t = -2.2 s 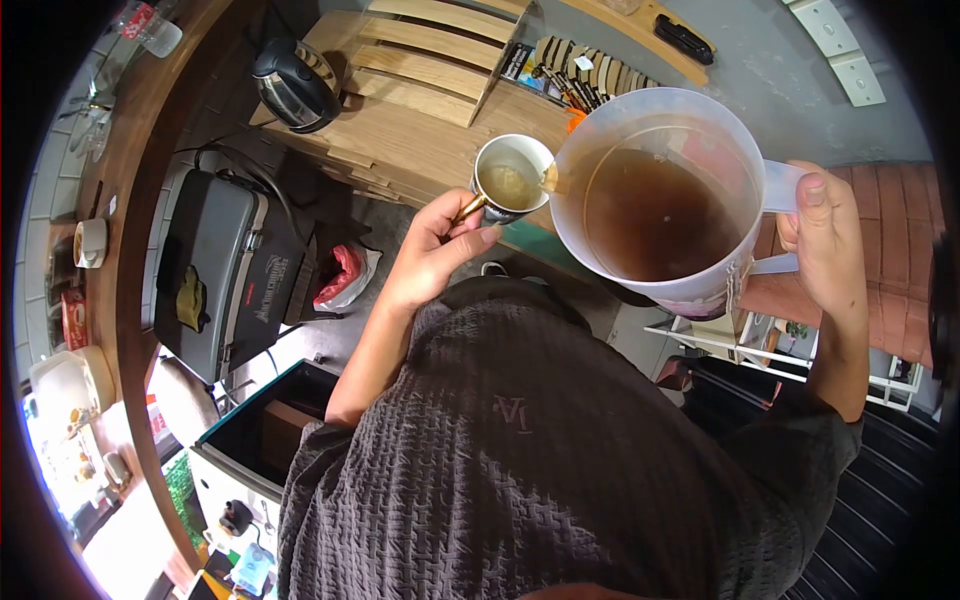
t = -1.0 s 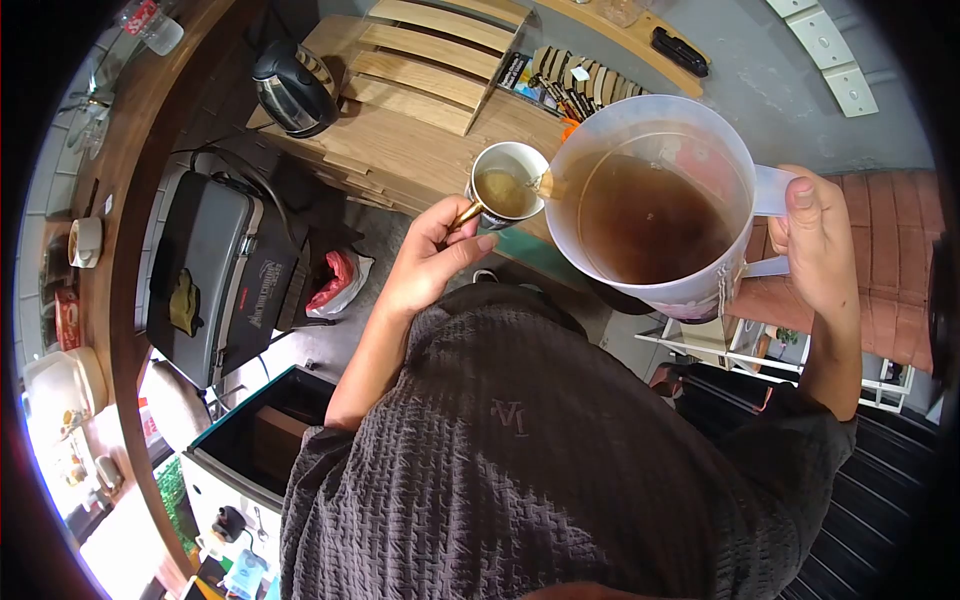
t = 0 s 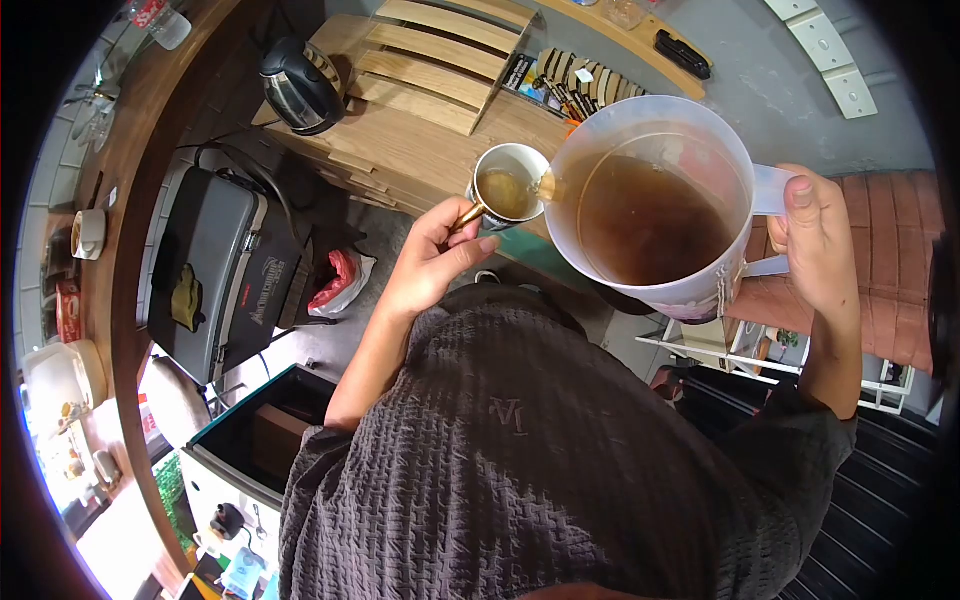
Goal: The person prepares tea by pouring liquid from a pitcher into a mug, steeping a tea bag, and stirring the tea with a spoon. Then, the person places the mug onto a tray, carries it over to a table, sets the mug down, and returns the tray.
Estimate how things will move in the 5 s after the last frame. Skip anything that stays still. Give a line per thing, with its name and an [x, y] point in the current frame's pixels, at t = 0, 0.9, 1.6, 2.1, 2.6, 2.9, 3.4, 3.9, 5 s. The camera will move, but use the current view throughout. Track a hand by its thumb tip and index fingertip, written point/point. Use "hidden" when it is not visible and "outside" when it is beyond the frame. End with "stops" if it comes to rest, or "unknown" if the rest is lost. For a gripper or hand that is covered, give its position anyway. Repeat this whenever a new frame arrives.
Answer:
white mug with gold handle: [510, 186] [509, 191] [511, 196] [517, 200] [520, 206] [522, 210] [522, 214] stops
translucent plastic pitcher of tea: [657, 204] [656, 212] [658, 217] [666, 226] [669, 236] [671, 240] [670, 249] [671, 252] [676, 255]
right hand: [792, 168]/[772, 221] [798, 183]/[770, 225] [799, 190]/[767, 231] [805, 201]/[773, 240] [809, 216]/[777, 251] [810, 223]/[776, 255] [807, 231]/[776, 263] [808, 235]/[776, 269] [808, 236]/[786, 277]

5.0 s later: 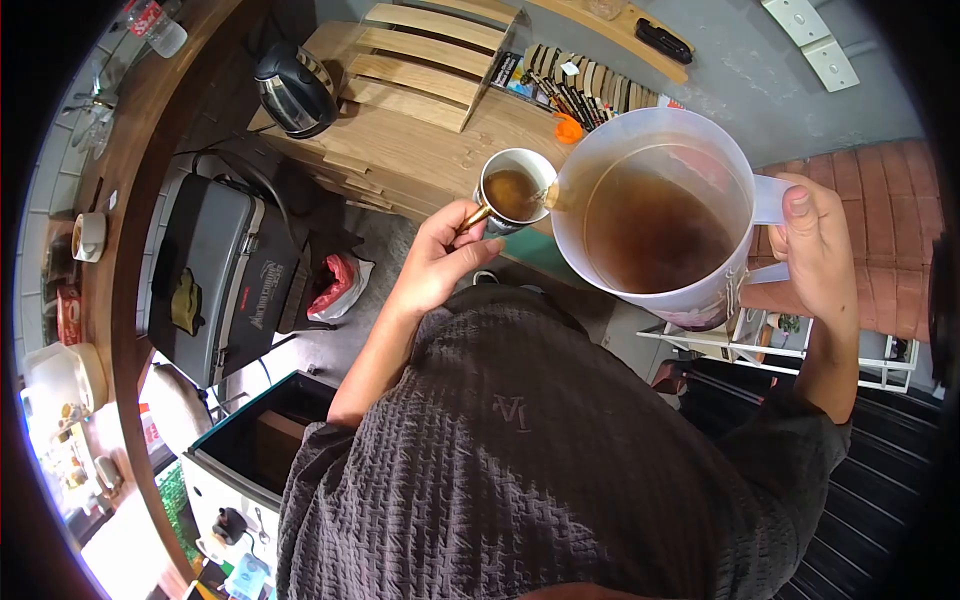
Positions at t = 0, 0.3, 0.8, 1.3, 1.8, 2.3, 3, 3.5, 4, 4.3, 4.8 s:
white mug with gold handle: [516, 190] [510, 185] [453, 169] [424, 179] [442, 171] [316, 168] [107, 319] [83, 342] [69, 267] [75, 233] [78, 232]
translucent plastic pitcher of tea: [660, 213] [659, 208] [602, 152] [566, 115] [558, 114] [555, 103] hidden hidden hidden hidden hidden
round white cup with yellow interior: [89, 235] [89, 235] [89, 235] [89, 235] [89, 235] [89, 235] [89, 235] [84, 238] [100, 166] [102, 158] [108, 159]
left hand: [495, 247]/[469, 242] [493, 241]/[469, 237] [447, 224]/[431, 221] [430, 234]/[417, 238] [451, 225]/[436, 227] [320, 222]/[318, 225] [122, 349]/[124, 355] [96, 369]/[99, 364] [73, 290]/[77, 293] [76, 252]/[79, 254] [79, 246]/[82, 255]
right hand: [788, 177]/[775, 229] [797, 184]/[770, 229] [704, 165]/[686, 198] [626, 130]/[612, 154] [614, 137]/[600, 155] [593, 112]/[611, 109] [100, 231]/[104, 216] [77, 252]/[86, 264] [97, 172]/[103, 187] [99, 163]/[106, 177] [119, 137]/[122, 126]

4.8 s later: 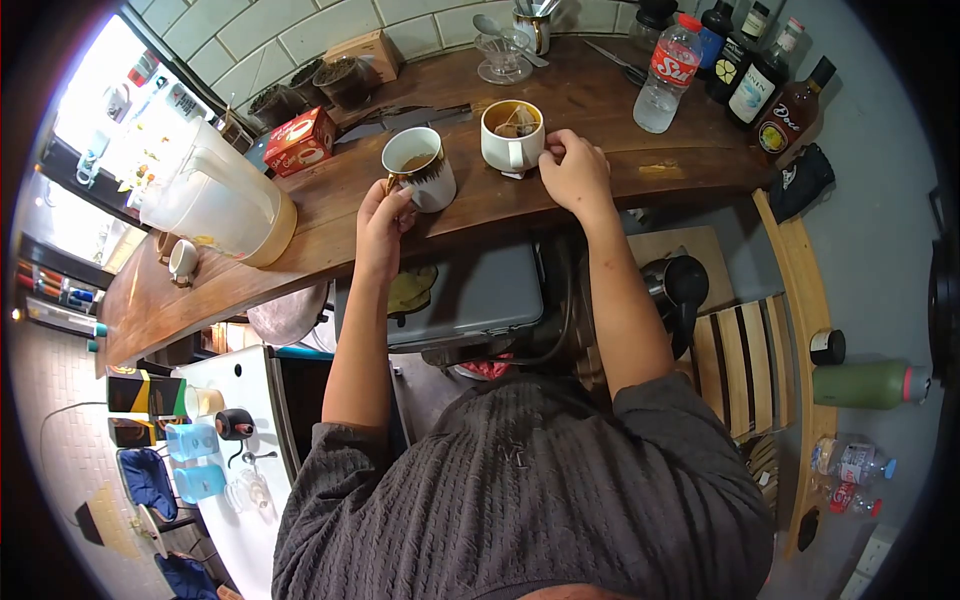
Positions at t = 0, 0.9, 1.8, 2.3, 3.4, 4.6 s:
pale tea bag on a string: hidden [515, 123] [505, 117] [505, 90] [519, 64] [550, 69]
right hand: [548, 145]/[559, 137] [533, 125]/[536, 118] [503, 77]/[498, 90] [511, 42]/[508, 48] [533, 9]/[531, 21] [536, 4]/[528, 8]

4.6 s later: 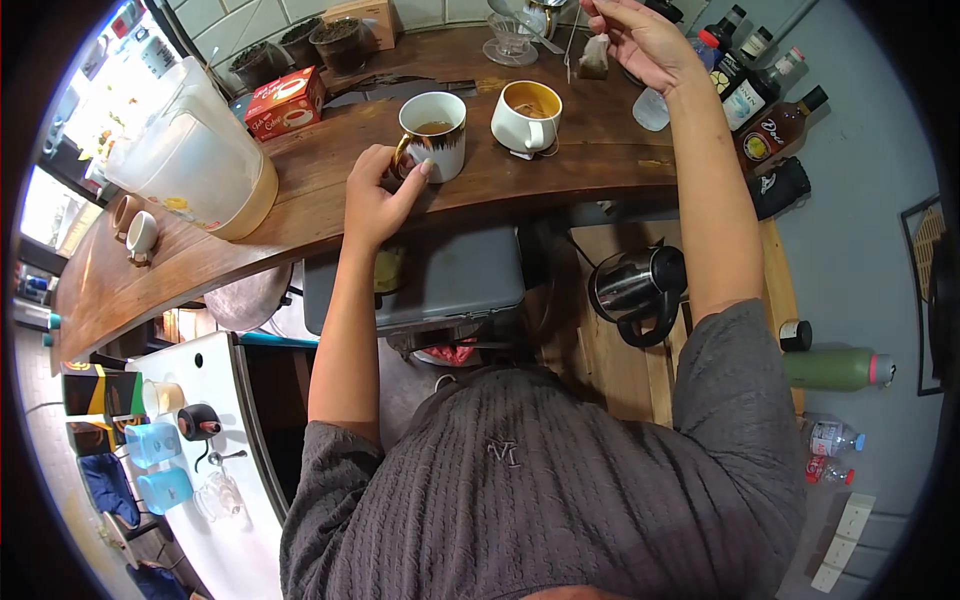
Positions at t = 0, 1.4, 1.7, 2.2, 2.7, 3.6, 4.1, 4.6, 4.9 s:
pale tea bag on a string: [594, 58] [434, 118] [426, 88] [416, 92] [432, 87] [552, 86] [540, 72] [529, 93] [514, 98]
right hand: outside outside outside outside outside outside outside outside [550, 10]/[558, 11]

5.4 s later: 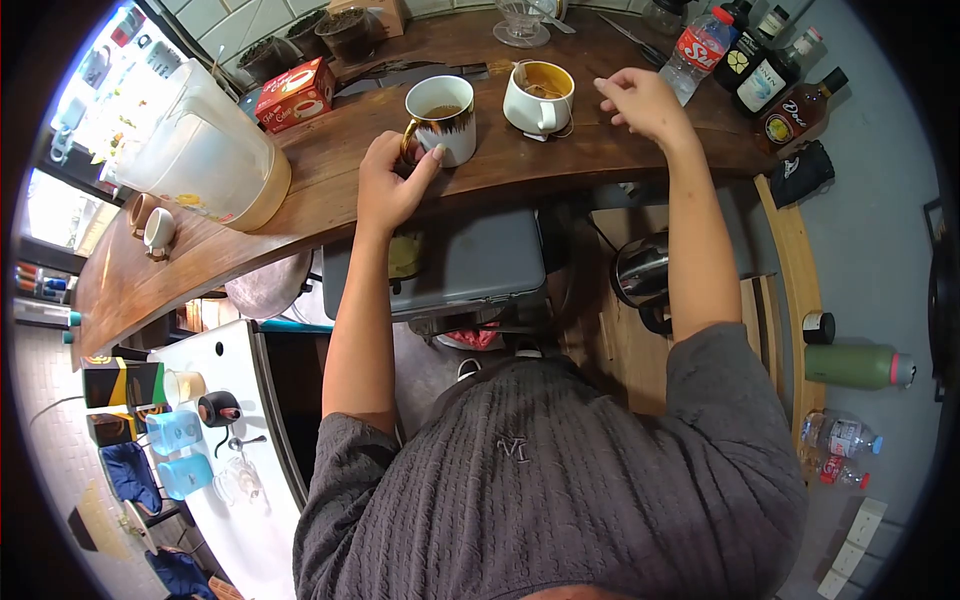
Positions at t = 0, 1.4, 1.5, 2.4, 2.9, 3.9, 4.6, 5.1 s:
brown tea bag on a string: [540, 88] [540, 88] [540, 88] [541, 90] [549, 88] [446, 71] [443, 108] [439, 112]
right hand: [588, 86]/[607, 89] [566, 101]/[564, 109] [564, 102]/[563, 110] [579, 80]/[577, 83] [573, 14]/[566, 10] outside [484, 83]/[503, 79] [431, 63]/[430, 74]

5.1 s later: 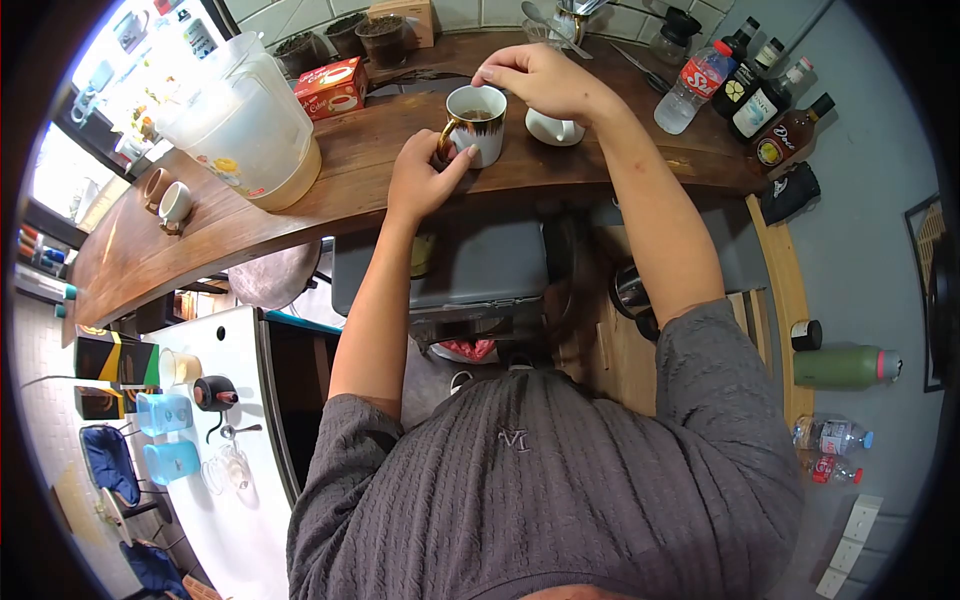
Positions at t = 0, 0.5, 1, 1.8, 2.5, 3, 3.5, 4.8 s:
brown tea bag on a string: [475, 115] [476, 115] [476, 101] [474, 114] [484, 73] [477, 111] [471, 76] [563, 81]
right hand: [481, 70]/[476, 81] [470, 66]/[460, 74] [483, 25]/[469, 34] [472, 64]/[459, 71] outside/[475, 1] [473, 60]/[461, 65] outside/[466, 5] [573, 15]/[565, 19]

